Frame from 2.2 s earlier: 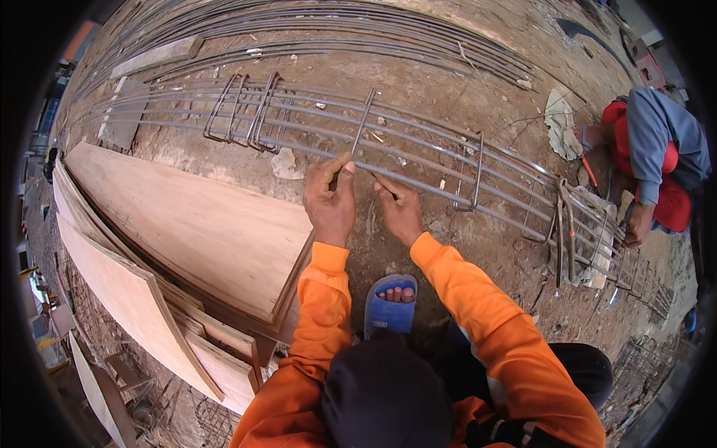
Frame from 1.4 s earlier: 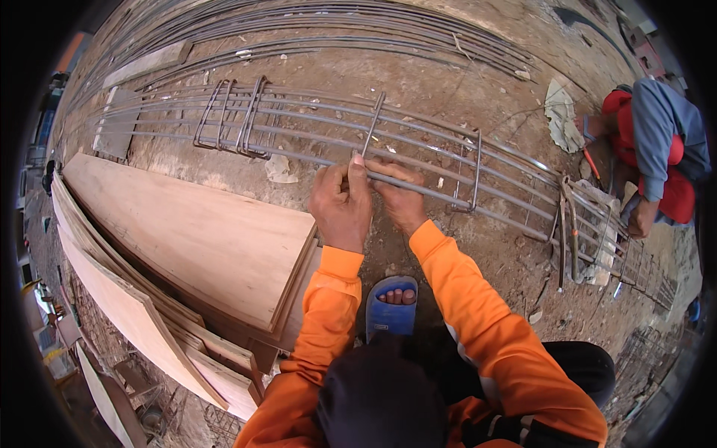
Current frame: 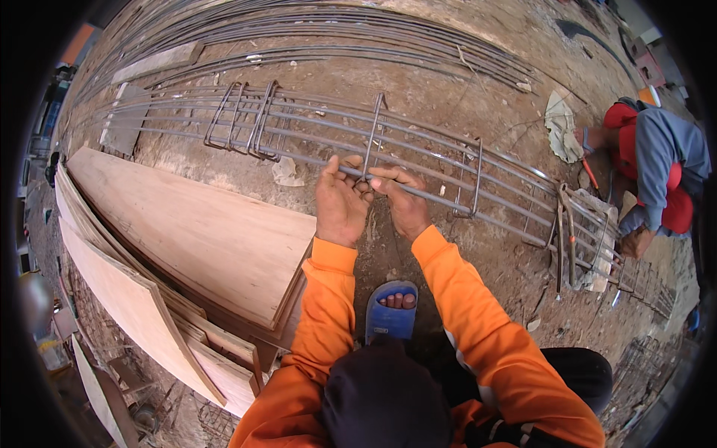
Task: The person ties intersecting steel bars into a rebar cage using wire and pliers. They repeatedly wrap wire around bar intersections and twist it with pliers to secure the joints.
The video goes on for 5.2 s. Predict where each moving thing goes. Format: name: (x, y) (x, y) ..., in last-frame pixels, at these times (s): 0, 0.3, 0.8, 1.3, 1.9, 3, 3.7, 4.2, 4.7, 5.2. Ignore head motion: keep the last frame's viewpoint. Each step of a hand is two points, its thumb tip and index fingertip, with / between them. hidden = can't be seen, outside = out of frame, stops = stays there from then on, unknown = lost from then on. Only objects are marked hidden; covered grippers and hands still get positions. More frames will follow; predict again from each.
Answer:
long steel tying pliers: (565, 233) (565, 233) (565, 233) (565, 233) (565, 233) (565, 233) (565, 233) (565, 233) (457, 262) (400, 246)
thin tie wire: (363, 183) (363, 176) (361, 176) (363, 175) (360, 178) (365, 187) (373, 189) (375, 198) (364, 205) (364, 206)
left hand: (332, 160)/(351, 159) (351, 168)/(343, 163) (356, 168)/(350, 166) (361, 163)/(354, 163) (355, 165)/(350, 167) (347, 186)/(363, 184) (372, 177)/(351, 161) (368, 201)/(378, 193) (361, 215)/(365, 201) (359, 220)/(363, 206)
right hand: (375, 183)/(369, 175) (373, 177)/(369, 171) (354, 179)/(370, 183) (362, 178)/(374, 181) (359, 185)/(376, 174) (356, 215)/(354, 212) (379, 209)/(380, 207) (559, 284)/(579, 235) (469, 298)/(468, 298) (408, 278)/(397, 270)

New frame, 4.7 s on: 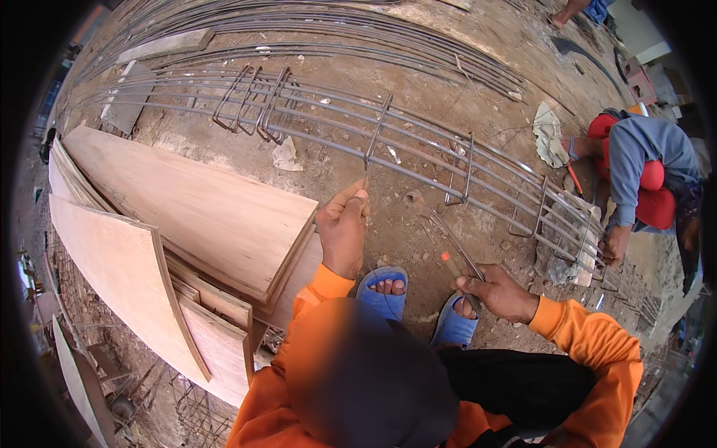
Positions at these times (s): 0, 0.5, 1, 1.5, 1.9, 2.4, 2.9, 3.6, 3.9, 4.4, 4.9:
long steel tying pliers: (450, 243) (398, 224) (396, 219) (431, 238) (510, 192) (504, 186) stops
thin tie wire: (365, 185) (365, 186) (366, 185) (358, 211) (376, 207) (367, 211) (371, 229) (334, 184) (338, 196) (299, 153) (289, 129)
rectangular steel stirrup: hidden hidden hidden hidden hidden (267, 92) (288, 87) (259, 90) (237, 92) (266, 89) (264, 69)
bunch of steel stirrups: (273, 101) (273, 101) (273, 101) (273, 101) (273, 101) (273, 101) (278, 91) (270, 94) (244, 94) stops
left hand: (362, 193)/(366, 181) (359, 198)/(364, 186) (361, 201)/(366, 186) (335, 211)/(350, 201) (369, 191)/(381, 186) (279, 124)/(268, 124) (283, 120)/(278, 125) (265, 113)/(259, 112) (249, 107)/(247, 107) (265, 121)/(265, 115) (272, 115)/(269, 124)
right hand: (461, 279)/(459, 281) (404, 254)/(392, 250) (389, 256)/(394, 271) (436, 267)/(442, 272) (499, 235)/(521, 200) (389, 218)/(375, 215) (384, 236)/(374, 236) (344, 196)/(336, 183) (347, 204)/(339, 194) (311, 166)/(306, 155) (295, 140)/(287, 129)

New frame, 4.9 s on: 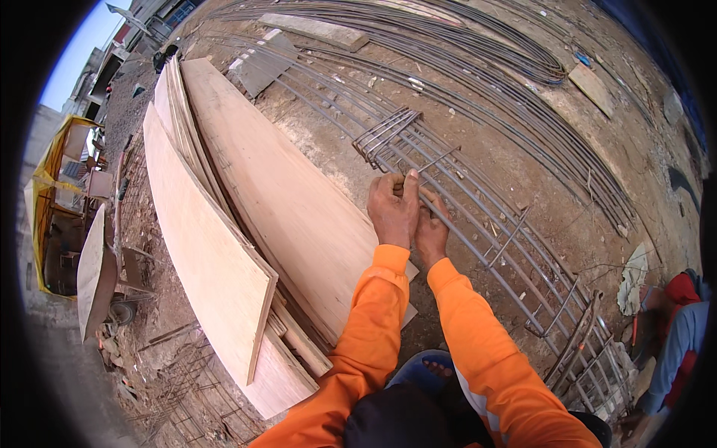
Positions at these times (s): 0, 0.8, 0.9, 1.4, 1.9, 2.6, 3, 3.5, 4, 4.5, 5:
thin tie wire: (418, 190) (408, 194) (404, 192) (403, 185) (407, 183) (398, 185) (401, 186) (394, 174) (416, 165) (404, 222) (403, 224)
rectangular steel stirrup: (438, 159) (416, 157) stops
left hand: (410, 175)/(402, 180) (393, 176)/(398, 183) (390, 173)/(397, 180) (386, 155)/(392, 163) (402, 170)/(402, 163) (398, 175)/(396, 171) (403, 181)/(397, 179) (390, 185)/(399, 177) (414, 181)/(398, 168) (401, 174)/(383, 167) (394, 209)/(403, 199)
right hand: (419, 203)/(416, 190) (419, 200)/(416, 190) (417, 201)/(413, 192) (418, 200)/(414, 192) (417, 205)/(413, 193) (410, 204)/(409, 194) (402, 206)/(401, 190) (397, 179)/(403, 183) (425, 159)/(428, 156) (433, 240)/(443, 238) (557, 364)/(591, 333)

